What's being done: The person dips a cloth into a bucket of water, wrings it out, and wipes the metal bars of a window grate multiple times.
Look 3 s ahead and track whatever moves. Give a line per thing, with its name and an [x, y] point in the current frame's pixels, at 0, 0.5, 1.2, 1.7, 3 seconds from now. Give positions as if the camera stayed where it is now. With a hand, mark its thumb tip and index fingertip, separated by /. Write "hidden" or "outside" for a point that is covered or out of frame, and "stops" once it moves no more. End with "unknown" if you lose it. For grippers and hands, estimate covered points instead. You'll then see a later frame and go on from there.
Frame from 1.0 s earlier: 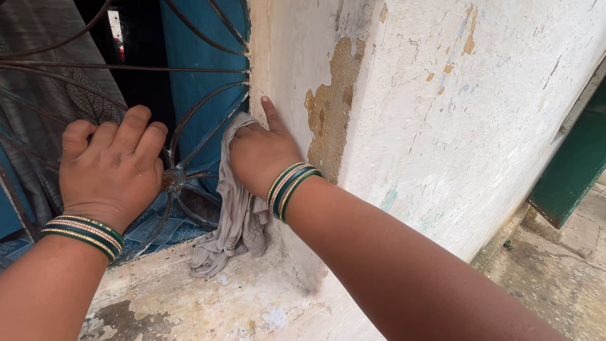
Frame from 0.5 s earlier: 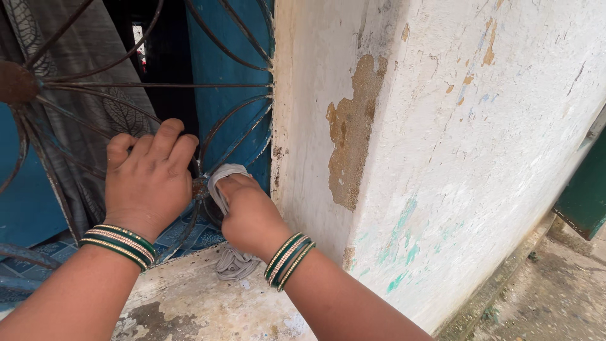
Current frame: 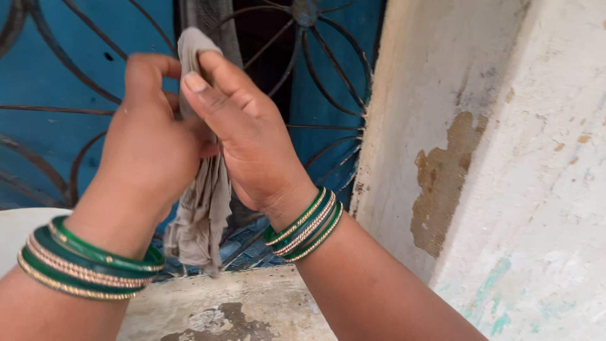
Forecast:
grey cloth: [202, 180] outside outside outside outside
left hand: [209, 104]/[180, 77] outside outside outside outside
right hand: [200, 88]/[189, 60] [13, 264]/[14, 245] [24, 311]/[44, 287] outside outside

